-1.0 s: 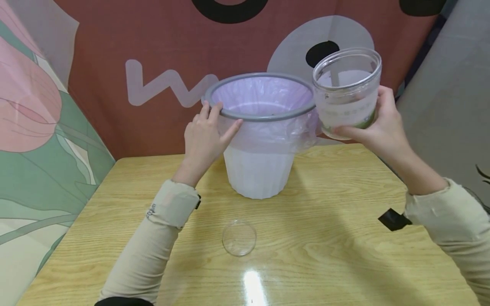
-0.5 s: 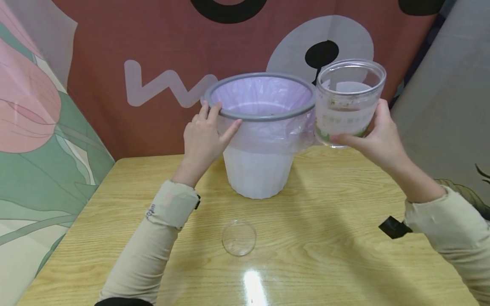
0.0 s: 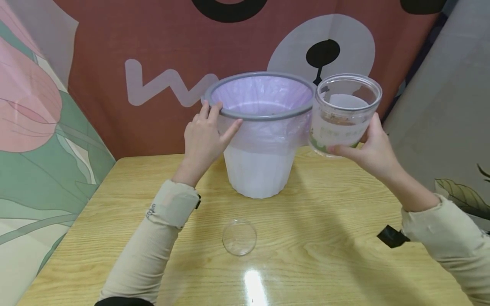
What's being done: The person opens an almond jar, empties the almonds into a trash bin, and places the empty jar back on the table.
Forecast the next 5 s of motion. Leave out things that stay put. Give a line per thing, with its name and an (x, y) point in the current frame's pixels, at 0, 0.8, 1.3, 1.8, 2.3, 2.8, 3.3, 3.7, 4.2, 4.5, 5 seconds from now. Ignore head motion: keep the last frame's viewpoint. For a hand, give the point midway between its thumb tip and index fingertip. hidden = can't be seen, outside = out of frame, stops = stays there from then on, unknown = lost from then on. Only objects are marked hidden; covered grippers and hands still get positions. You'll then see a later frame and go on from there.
clear plastic almond jar: (345, 115) (331, 136) (321, 149) (314, 159) (308, 167) (305, 176) (304, 182) (303, 186) (300, 192) (301, 194) (300, 196)
right hand: (342, 128) (331, 146) (323, 158) (316, 166) (310, 175) (307, 186) (303, 191) (302, 195) (301, 199) stops

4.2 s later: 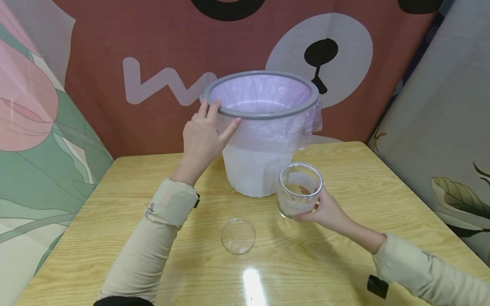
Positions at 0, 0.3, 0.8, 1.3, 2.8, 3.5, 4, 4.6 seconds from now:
clear plastic almond jar: (299, 190) (299, 193) (298, 195) (297, 198) (290, 210) stops
right hand: (300, 198) (301, 200) (300, 201) (299, 204) (291, 217) stops

